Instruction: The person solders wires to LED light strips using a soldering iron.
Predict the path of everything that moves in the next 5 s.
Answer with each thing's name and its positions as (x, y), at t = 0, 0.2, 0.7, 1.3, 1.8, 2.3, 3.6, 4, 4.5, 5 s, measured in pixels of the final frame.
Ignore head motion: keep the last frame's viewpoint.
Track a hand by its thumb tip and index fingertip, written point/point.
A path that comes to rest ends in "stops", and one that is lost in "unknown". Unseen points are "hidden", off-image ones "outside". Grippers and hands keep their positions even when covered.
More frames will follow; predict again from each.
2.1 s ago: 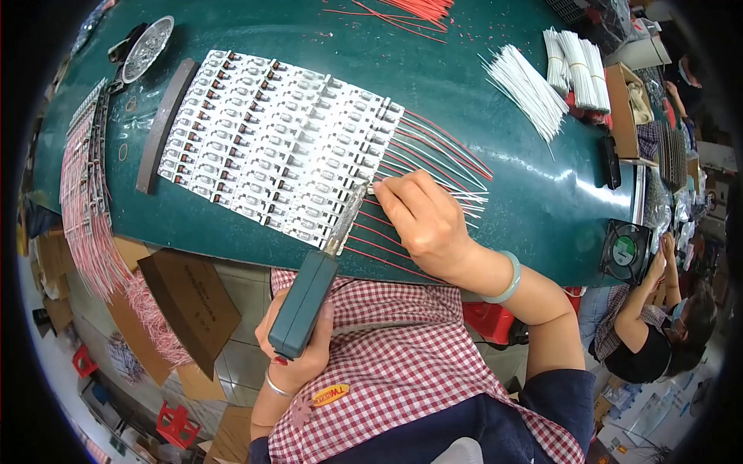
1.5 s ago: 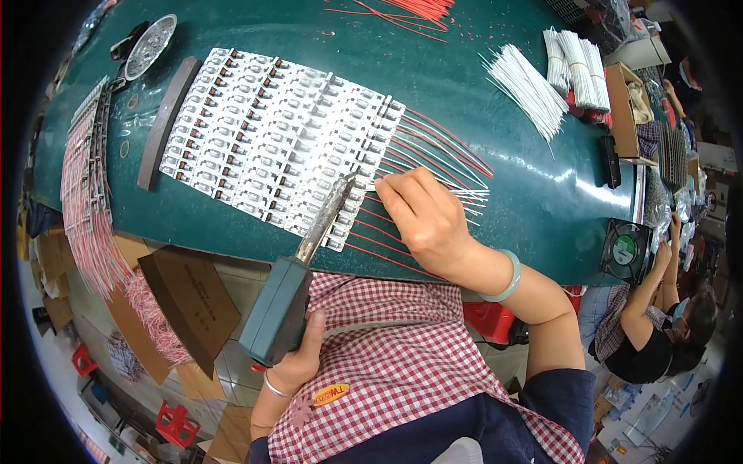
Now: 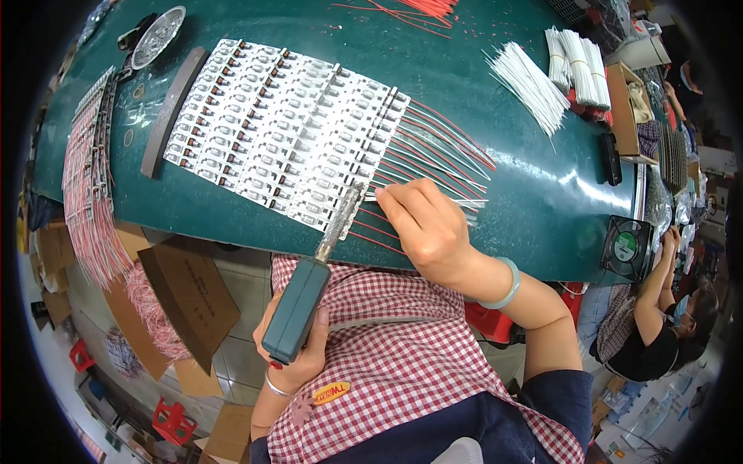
dark green soldering gun: (306, 284) (310, 285) (308, 286) (307, 292) (307, 291) (301, 299) (300, 307) (309, 301) (293, 313) (305, 310)
small bunch of white wires: (448, 201) (447, 201) (446, 203) (443, 213) (442, 214) (440, 225) (434, 234) (433, 234) (432, 240) (431, 246)
left hand: (320, 314)/(309, 299) (320, 316)/(311, 302) (321, 318)/(311, 307) (317, 324)/(307, 309) (320, 322)/(309, 311) (313, 327)/(302, 312) (314, 334)/(300, 318) (317, 332)/(307, 321) (310, 337)/(297, 324) (314, 338)/(304, 326)
right hand: (396, 214)/(385, 188) (392, 216)/(384, 190) (391, 218)/(380, 192) (388, 227)/(376, 203) (386, 227)/(375, 202) (386, 234)/(373, 213) (380, 242)/(367, 223) (378, 240)/(367, 224) (378, 240)/(367, 226) (376, 252)/(366, 230)

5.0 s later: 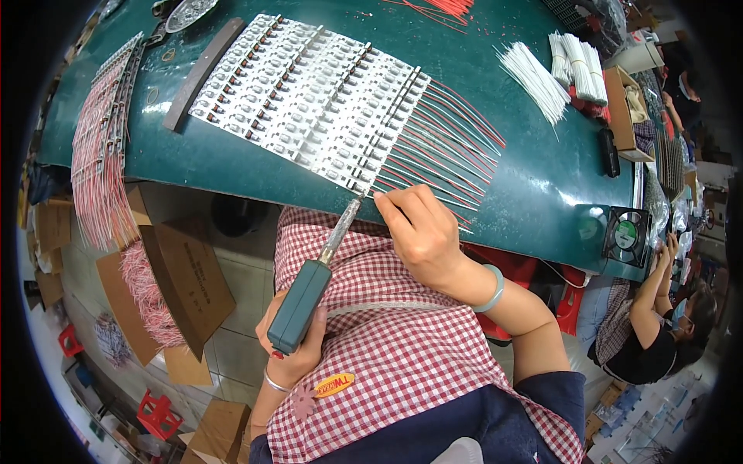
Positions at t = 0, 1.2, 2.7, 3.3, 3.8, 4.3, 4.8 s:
dark green soldering gun: (311, 282) (257, 235) (234, 247) (272, 264) (279, 267) (273, 268) (280, 263)
handful of white wires: hidden (527, 78) (466, 137) (406, 178) stops
left hand: (319, 313)/(309, 298) (274, 260)/(258, 239) (252, 283)/(235, 248) (286, 291)/(272, 278) (287, 293)/(277, 283) (285, 297)/(273, 283) (289, 291)/(278, 275)
right hand: (390, 220)/(383, 195) (518, 89)/(518, 82) (412, 140)/(394, 123) (352, 201)/(336, 172) (349, 199)/(332, 173) (350, 195)/(331, 170) (353, 190)/(337, 161)

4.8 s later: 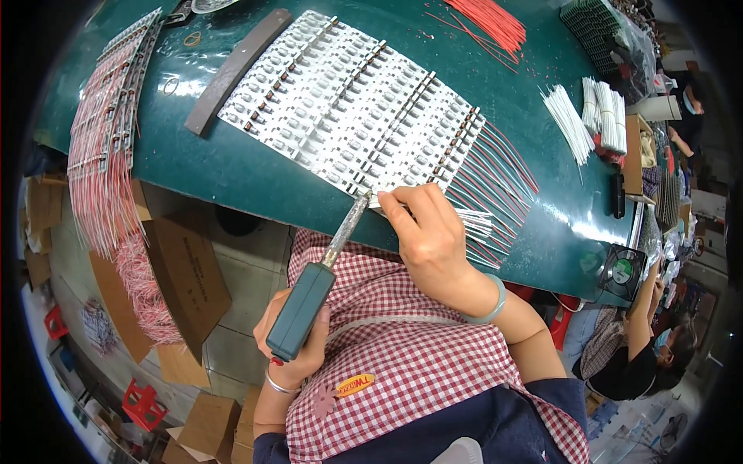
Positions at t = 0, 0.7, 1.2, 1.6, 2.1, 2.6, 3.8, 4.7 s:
dark green soldering gun: (312, 284) (306, 286) (312, 281) (306, 282) (299, 285) (291, 287) (304, 281) (310, 281)
right hand: (397, 222)/(388, 193) (397, 218)/(383, 193) (404, 210)/(391, 185) (402, 219)/(387, 195) (394, 230)/(384, 203) (392, 233)/(381, 209) (399, 211)/(390, 186) (398, 209)/(385, 184)

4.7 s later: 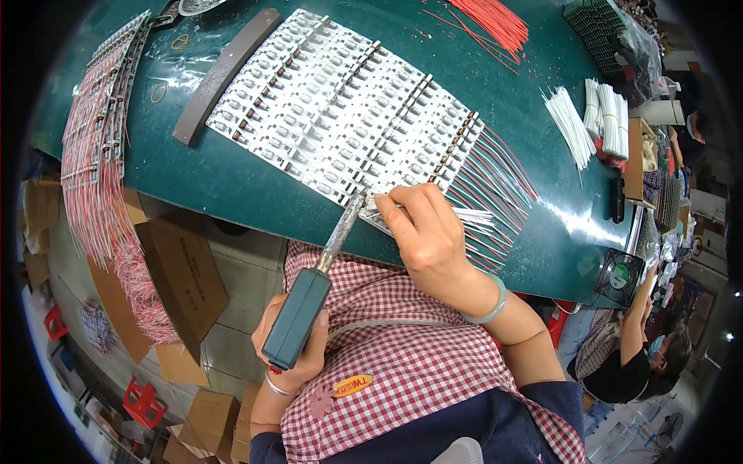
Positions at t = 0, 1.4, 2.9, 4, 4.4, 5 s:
dark green soldering gun: (309, 289) (311, 282) (322, 274) (313, 276) (325, 267) (315, 273)
handful of white wires: (456, 215) (463, 208) (468, 202) (475, 194) stops
left hand: (320, 318)/(312, 307) (322, 308)/(312, 294) (328, 300)/(322, 288) (321, 305)/(313, 290) (331, 292)/(325, 278) (327, 297)/(319, 282)
right hand: (396, 220)/(382, 196) (405, 213)/(391, 184) (406, 209)/(399, 175) (411, 205)/(405, 171) stops

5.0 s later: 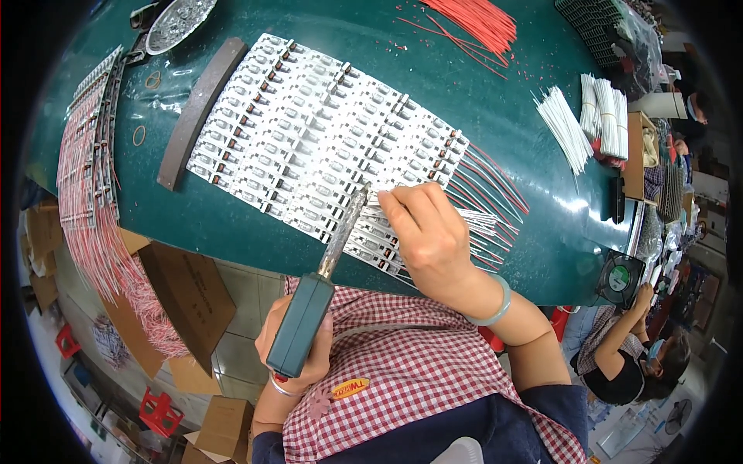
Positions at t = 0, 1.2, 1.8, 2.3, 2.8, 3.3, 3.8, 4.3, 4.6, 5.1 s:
dark green soldering gun: (311, 295) (321, 285) (315, 285) (323, 278) (319, 280) (319, 274) (334, 264) (319, 273) (327, 260) (335, 256)
handful of white wires: (460, 216) (463, 208) (464, 209) (469, 200) (469, 198) (475, 191) (474, 189) (477, 189) (478, 186) (480, 181)
left hand: (324, 317)/(315, 304) (330, 307)/(323, 296) (326, 312)/(317, 299) (332, 303)/(324, 288) (331, 304)/(325, 293) (329, 303)/(320, 288) (338, 291)/(333, 278) (330, 303)/(322, 288) (336, 292)/(328, 276) (340, 288)/(333, 276)
right hand: (398, 225)/(389, 191) (403, 218)/(392, 186) (403, 220)/(392, 187) (405, 208)/(397, 176) (407, 207)/(395, 175) (411, 202)/(404, 167) stops

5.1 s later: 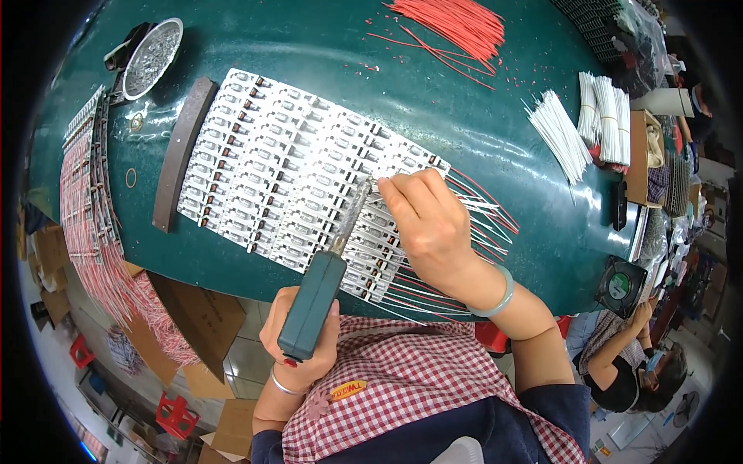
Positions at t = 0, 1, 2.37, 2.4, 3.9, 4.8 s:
dark green soldering gun: (323, 278) (328, 266) (334, 257) (334, 257) (325, 249) (285, 244)
handful of white wires: (463, 201) (469, 193) (475, 185) (475, 185) (480, 178) hidden
left hand: (329, 308)/(322, 298) (331, 298)/(326, 286) (338, 290)/(333, 277) (338, 290)/(333, 277) (339, 281)/(332, 270) (303, 276)/(282, 252)
right hand: (399, 211)/(386, 180) (403, 203)/(395, 169) (409, 193)/(403, 158) (409, 193)/(403, 159) (416, 184)/(407, 150) (449, 72)/(445, 37)

